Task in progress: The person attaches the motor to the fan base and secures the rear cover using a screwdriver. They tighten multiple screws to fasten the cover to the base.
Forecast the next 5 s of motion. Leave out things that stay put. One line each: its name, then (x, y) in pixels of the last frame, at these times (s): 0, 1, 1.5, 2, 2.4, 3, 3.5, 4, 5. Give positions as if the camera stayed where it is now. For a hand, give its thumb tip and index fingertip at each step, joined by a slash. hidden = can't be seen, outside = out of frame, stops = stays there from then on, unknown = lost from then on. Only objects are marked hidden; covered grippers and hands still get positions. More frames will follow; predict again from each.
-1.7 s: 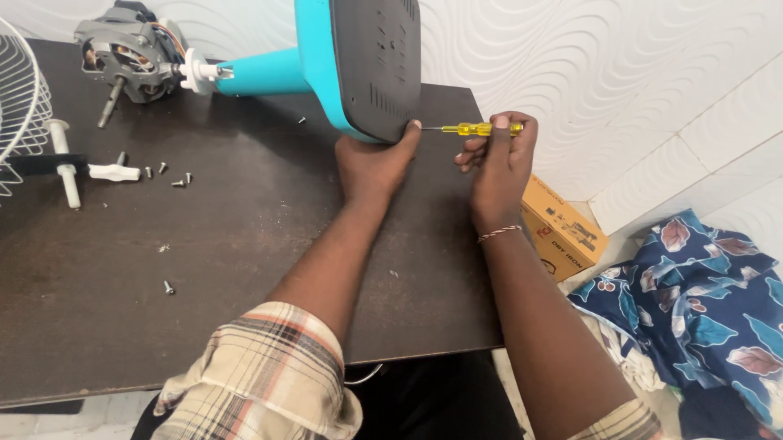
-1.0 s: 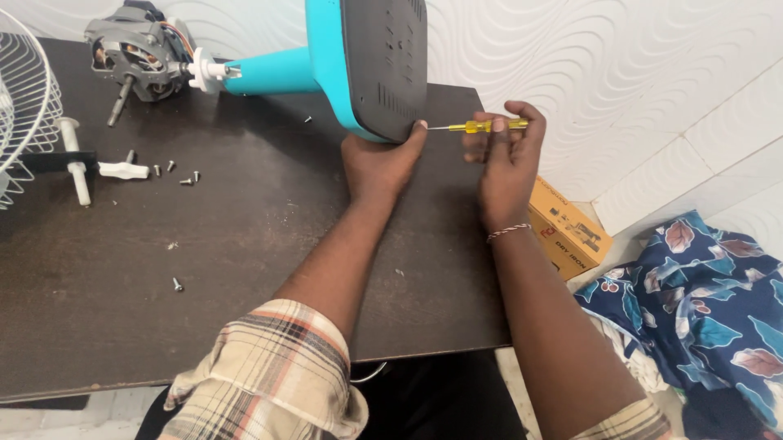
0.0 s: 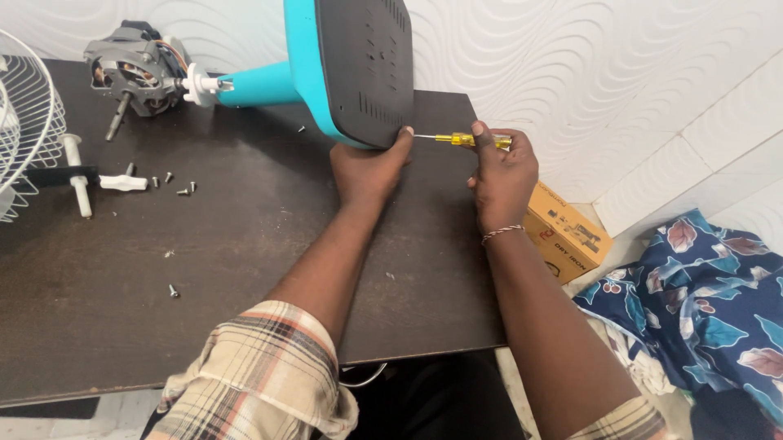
turquoise fan base with motor: (312, 76) (309, 69) (333, 69) (311, 89) (298, 94) stops
yellow screwdriver: (462, 139) (436, 139) (430, 142) (426, 147) (425, 143) (419, 149) stops
left hand: (407, 130)/(399, 135) (398, 121)/(357, 106) (383, 132)/(359, 124) (360, 172)/(311, 134) (320, 220)/(285, 171) (98, 288)/(80, 264) (121, 278)/(125, 265) (146, 224)/(144, 212) (319, 154)/(302, 123)
right hand: (476, 123)/(483, 136) (445, 152)/(440, 140) (441, 152)/(434, 141) (435, 148)/(431, 138) (438, 147)/(432, 138) (456, 141)/(455, 134) (455, 144)/(454, 137) (453, 145)/(452, 138) (454, 151)/(453, 144)

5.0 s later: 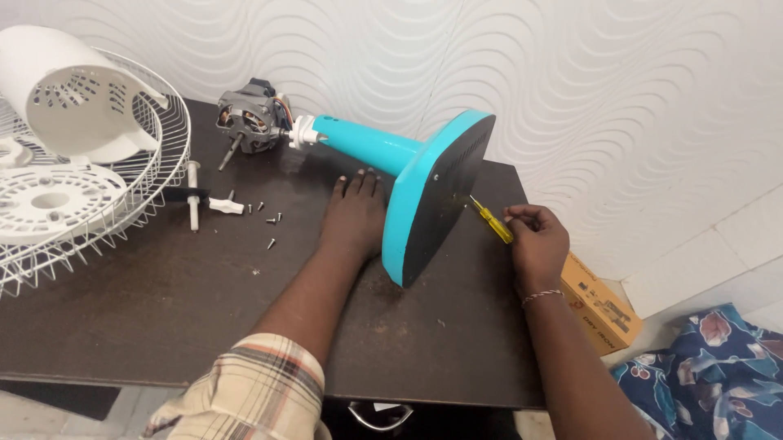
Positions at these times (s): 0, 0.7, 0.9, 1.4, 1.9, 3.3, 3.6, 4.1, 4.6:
yellow screwdriver: (489, 219) (489, 219) (489, 219) (489, 219) (489, 219) (485, 219) (482, 236) stops
small silver screw: (270, 244) (270, 244) hidden hidden hidden (225, 247) (234, 248) (376, 287) (386, 292)
left hand: (389, 205)/(376, 176) (331, 270)/(332, 230) (280, 271)/(285, 225) (231, 256)/(227, 236) (233, 256)/(227, 255) (223, 255)/(218, 230) (241, 255)/(234, 232) (372, 289)/(368, 282) (376, 291)/(375, 285)
right hand: (511, 220)/(510, 213) (507, 218)/(505, 208) (506, 217)/(506, 209) (507, 218)/(504, 209) (503, 216)/(502, 210) (482, 217)/(481, 209) (456, 228)/(450, 218) (388, 292)/(394, 279) (390, 290)/(397, 281)

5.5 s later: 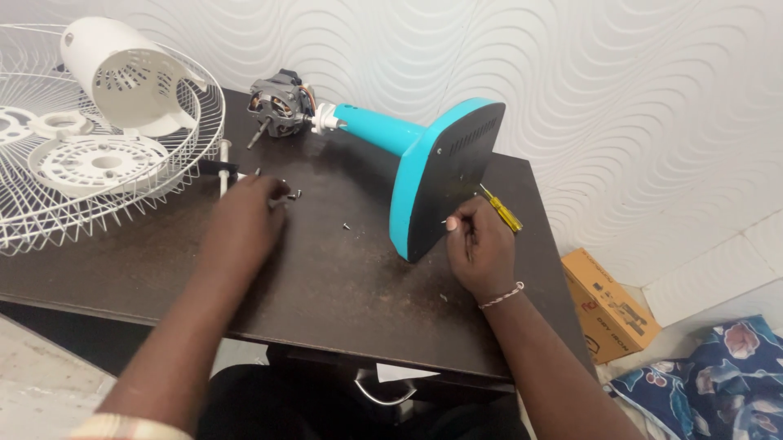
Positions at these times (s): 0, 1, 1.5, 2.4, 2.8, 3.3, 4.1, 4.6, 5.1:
small silver screw: (445, 221) (348, 264) (368, 273) (368, 273) (379, 272) (393, 270) (471, 197) (453, 218) (440, 274)
left hand: (280, 208)/(282, 190) (336, 234)/(345, 228) (344, 256)/(346, 247) (368, 272)/(379, 256) (366, 297)/(379, 262) (385, 266)/(379, 264) (420, 268)/(391, 230) (431, 259)/(404, 241) (421, 256)/(401, 213)
right hand: (451, 217)/(459, 220) (363, 283)/(370, 273) (375, 285)/(370, 267) (421, 241)/(414, 239) (423, 238)/(418, 235) (415, 252)/(413, 241) (469, 200)/(477, 195) (453, 216)/(454, 214) (442, 253)/(440, 248)

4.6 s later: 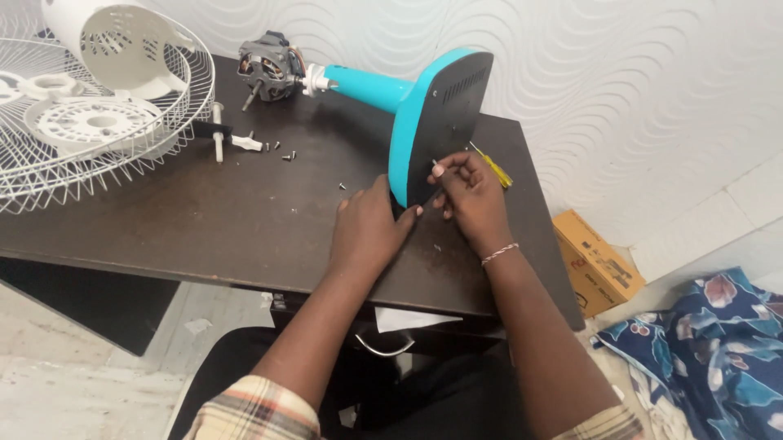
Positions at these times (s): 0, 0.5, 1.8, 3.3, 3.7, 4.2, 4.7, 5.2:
yellow screwdriver: (491, 164) (491, 164) (491, 164) (525, 200) (498, 211) (478, 210) (466, 212) (471, 212)
small silver screw: (436, 163) (424, 215) (418, 216) (411, 220) stops
left hand: (417, 213)/(391, 196) (408, 211)/(387, 170) (424, 217)/(390, 189) (415, 214)/(386, 192) (416, 211)/(388, 183) stops
right hand: (438, 171)/(439, 170) (427, 207)/(426, 203) (422, 211)/(421, 203) (527, 203)/(537, 192) (515, 213)/(526, 209) (491, 208)/(507, 199) (479, 209)/(493, 201) (486, 209)/(499, 202)

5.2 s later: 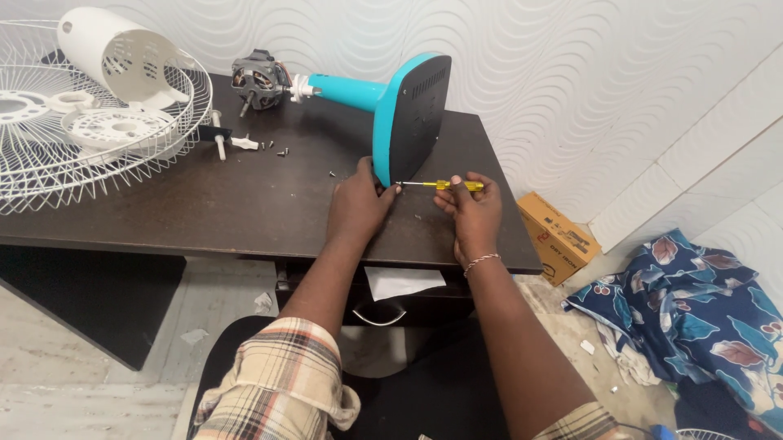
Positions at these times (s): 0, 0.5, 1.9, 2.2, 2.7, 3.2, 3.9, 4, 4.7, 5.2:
right hand: (456, 179)/(466, 175) (455, 180)/(465, 175) (459, 175)/(464, 175) (460, 176)/(461, 173) (457, 184)/(458, 172) (462, 175)/(463, 170) (463, 175)/(462, 175) (467, 174)/(461, 172) (461, 174)/(457, 188) (457, 182)/(462, 183)

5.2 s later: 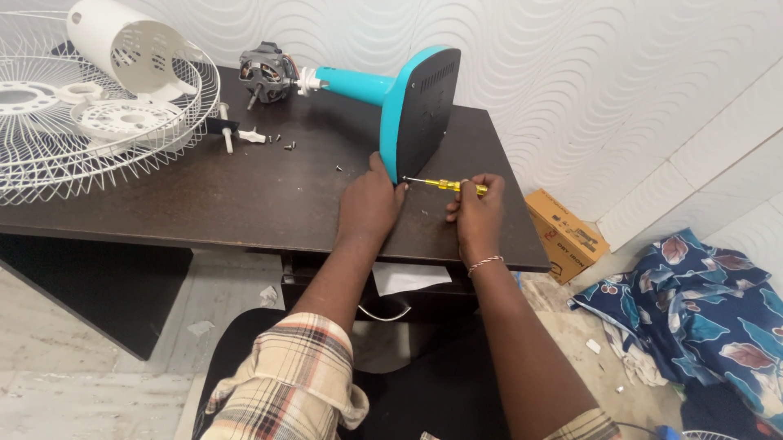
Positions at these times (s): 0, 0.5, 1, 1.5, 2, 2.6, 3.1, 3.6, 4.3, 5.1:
right hand: (466, 179)/(471, 179) (464, 178)/(471, 171) (463, 174)/(468, 171) (461, 165)/(458, 188) (465, 173)/(469, 165) (465, 170)/(468, 168) (465, 173)/(463, 173) (464, 181)/(467, 171) (461, 167)/(463, 193) (451, 180)/(463, 172)

